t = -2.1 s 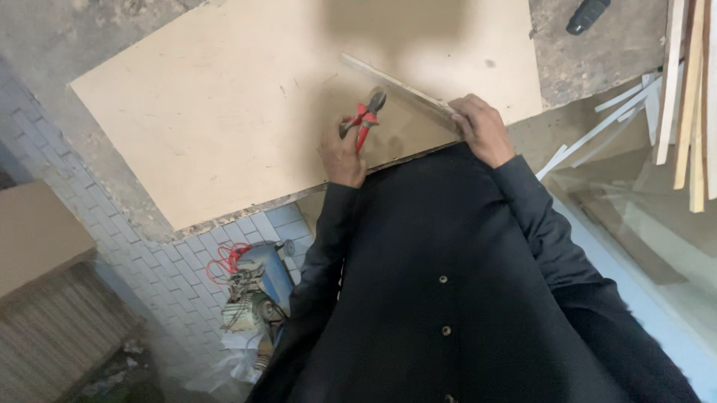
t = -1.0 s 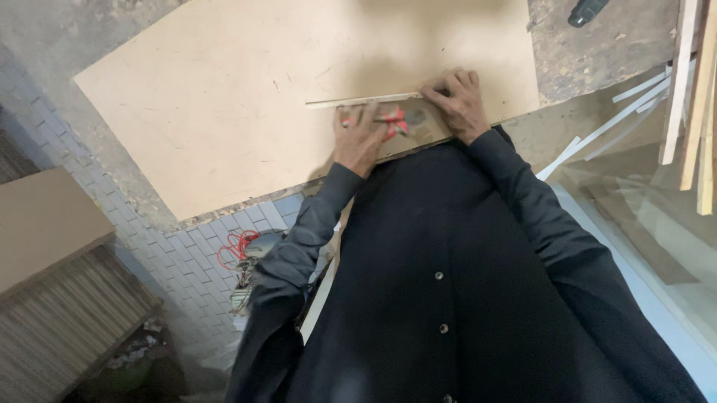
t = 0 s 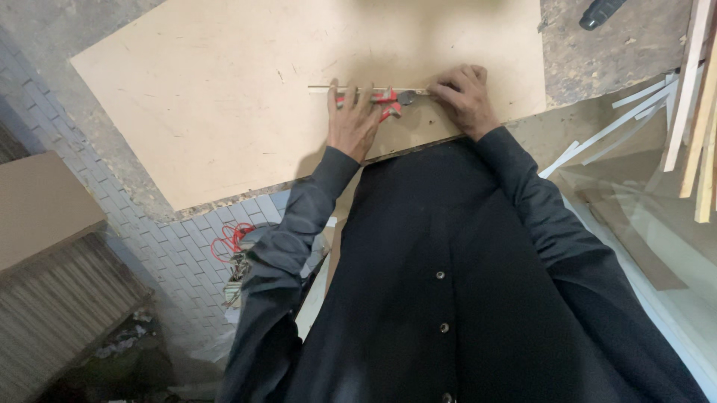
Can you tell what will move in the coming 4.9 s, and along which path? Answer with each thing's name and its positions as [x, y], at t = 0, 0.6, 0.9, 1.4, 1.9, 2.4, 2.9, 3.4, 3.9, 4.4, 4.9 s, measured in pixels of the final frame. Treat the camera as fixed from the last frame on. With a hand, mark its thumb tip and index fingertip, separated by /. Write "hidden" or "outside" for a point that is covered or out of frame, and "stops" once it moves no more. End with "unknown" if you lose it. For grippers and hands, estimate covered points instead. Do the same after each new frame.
left hand: [377, 118]/[377, 110] [389, 110]/[386, 95] [383, 113]/[375, 106] [379, 126]/[379, 116] [390, 109]/[388, 87] [382, 115]/[376, 110] [397, 124]/[394, 114] [380, 118]/[379, 110] [392, 113]/[388, 93] [385, 119]/[380, 117] [380, 119]/[378, 109]

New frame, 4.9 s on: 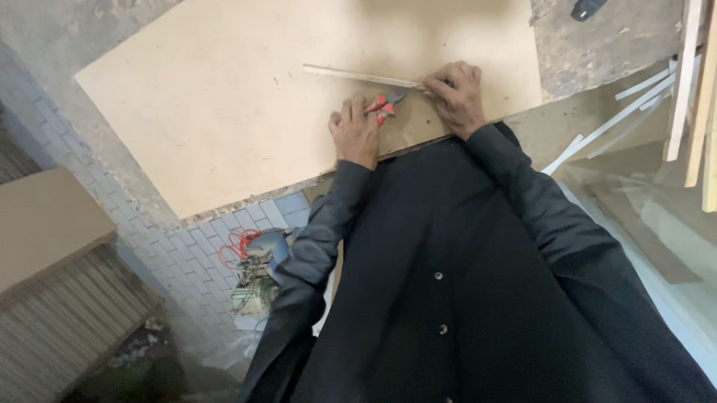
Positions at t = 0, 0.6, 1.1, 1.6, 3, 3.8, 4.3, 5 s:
red-handled cutting pliers: [379, 106] [386, 91] [388, 84] [396, 81] [389, 92] [396, 83] [388, 92] [380, 95]
left hand: [377, 120]/[375, 111] [379, 104]/[375, 98] [377, 88]/[369, 87] [387, 84]/[380, 74] [384, 107]/[381, 93] [394, 93]/[386, 82] [386, 107]/[381, 100] [377, 109]/[372, 106]

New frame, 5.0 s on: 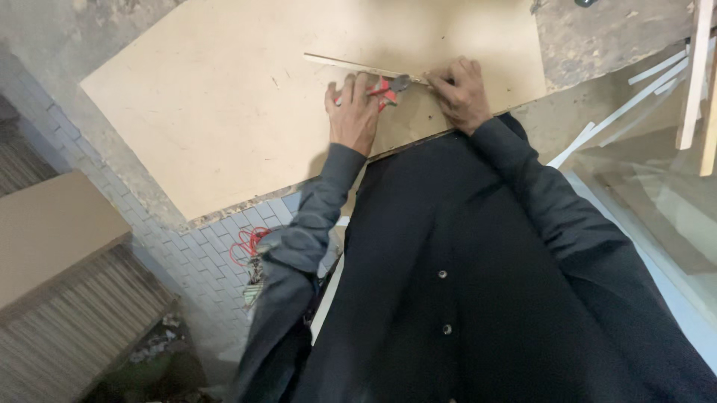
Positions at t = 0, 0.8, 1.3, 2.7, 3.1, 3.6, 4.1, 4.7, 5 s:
red-handled cutting pliers: [382, 90] [397, 79] [407, 82] [397, 91] [400, 95] [400, 100] [392, 93] [386, 109] [386, 91]
thin wooden strip: [369, 69] [368, 74] [364, 74] [373, 74] [373, 75] [374, 83] [372, 68] stops
left hand: [379, 104]/[374, 101] [385, 77]/[397, 42] [365, 90]/[375, 74] [388, 121]/[388, 106] [387, 116]/[381, 100] [392, 122]/[384, 109] [405, 122]/[395, 96] [373, 130]/[380, 109] [384, 108]/[379, 96]

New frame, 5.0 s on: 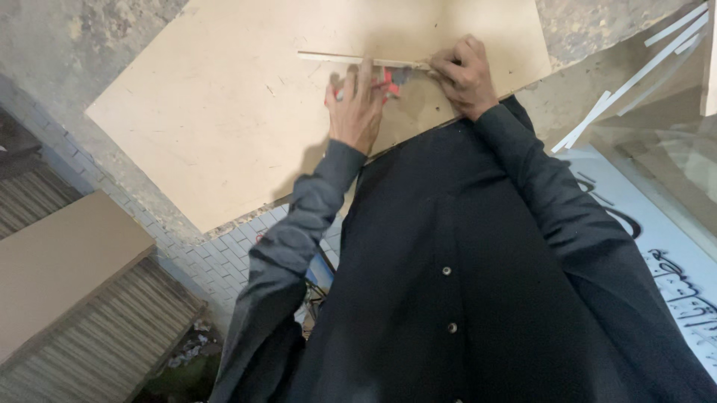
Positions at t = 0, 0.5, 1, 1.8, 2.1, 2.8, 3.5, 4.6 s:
red-handled cutting pliers: [383, 84] [386, 70] [392, 64] [401, 83] [384, 76] [382, 63] [387, 69] [397, 98]
thin wooden strip: [365, 60] [364, 57] [361, 53] [362, 56] [363, 58] [359, 57] [358, 56] [367, 79]
left hand: [382, 102]/[376, 90] [378, 87]/[373, 79] [387, 85]/[379, 79] [392, 106]/[398, 91] [378, 91]/[375, 82] [372, 69]/[372, 54] [377, 84]/[367, 80] [392, 119]/[385, 103]

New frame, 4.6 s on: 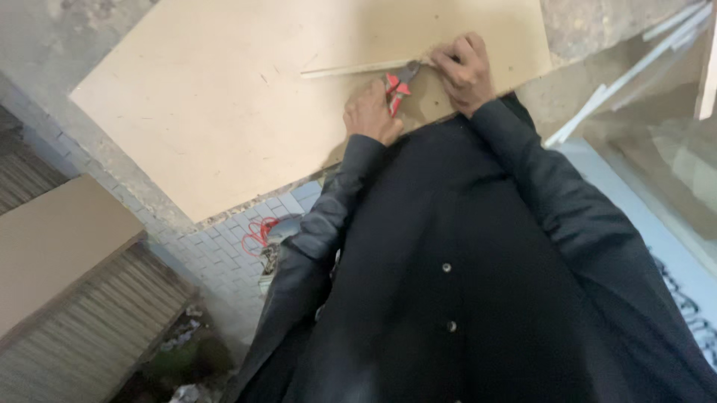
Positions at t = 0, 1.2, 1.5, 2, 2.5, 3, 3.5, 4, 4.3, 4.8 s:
red-handled cutting pliers: [395, 88] [379, 79] [385, 62] [383, 53] [388, 50] [392, 51] [392, 56] [392, 81] [402, 79] [382, 81]
thin wooden strip: [365, 68] [365, 42] [364, 43] [361, 47] [362, 49] [362, 49] [359, 50] [366, 57] [369, 47] [368, 40]
left hand: [390, 110]/[383, 93] [370, 97]/[370, 92] [379, 81]/[379, 68] [372, 66]/[369, 64] [376, 60]/[374, 57] [390, 55]/[403, 13] [383, 70]/[374, 59] [390, 100]/[389, 91] [403, 100]/[404, 104] [394, 120]/[391, 99]
right hand: [439, 64]/[434, 55] [436, 59]/[434, 49] [433, 60]/[432, 49] [430, 62]/[429, 53] [429, 65]/[427, 54] [428, 66]/[427, 55] [424, 66]/[426, 57] [433, 60]/[430, 50] [438, 54]/[435, 44] [437, 54]/[437, 45]

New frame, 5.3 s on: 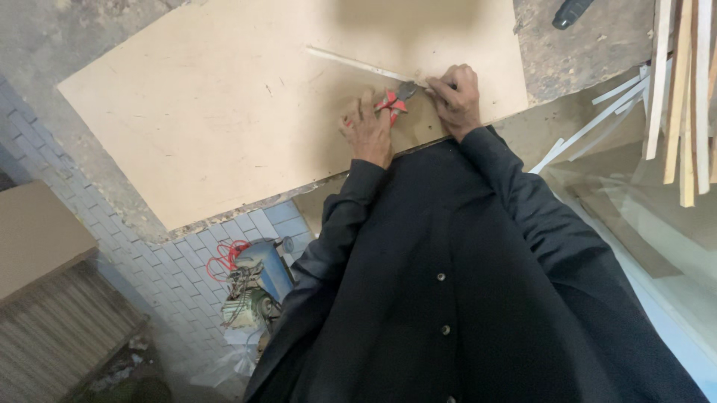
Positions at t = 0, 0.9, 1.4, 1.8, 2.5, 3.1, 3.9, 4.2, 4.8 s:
red-handled cutting pliers: [390, 104] [395, 118] [411, 91] [422, 71] [334, 84] [401, 102] [339, 161] [341, 165] [317, 183]
thin wooden strip: [370, 68] [371, 61] outside outside hidden hidden hidden hidden hidden
large beige wooden board: [296, 75] [296, 75] [296, 75] [296, 75] [296, 75] [294, 65] [300, 43] [301, 36] [275, 39]
left hand: [384, 123]/[387, 105] [385, 141]/[395, 121] [395, 116]/[408, 97] [407, 95]/[422, 70] [349, 105]/[346, 82] [408, 121]/[396, 108] [358, 145]/[325, 149] [359, 148]/[328, 151] [304, 164]/[304, 167]
right hand: [426, 90]/[427, 80] [425, 88]/[426, 78] [666, 49]/[672, 47] outside [400, 150]/[382, 133] [469, 4]/outside outside outside outside

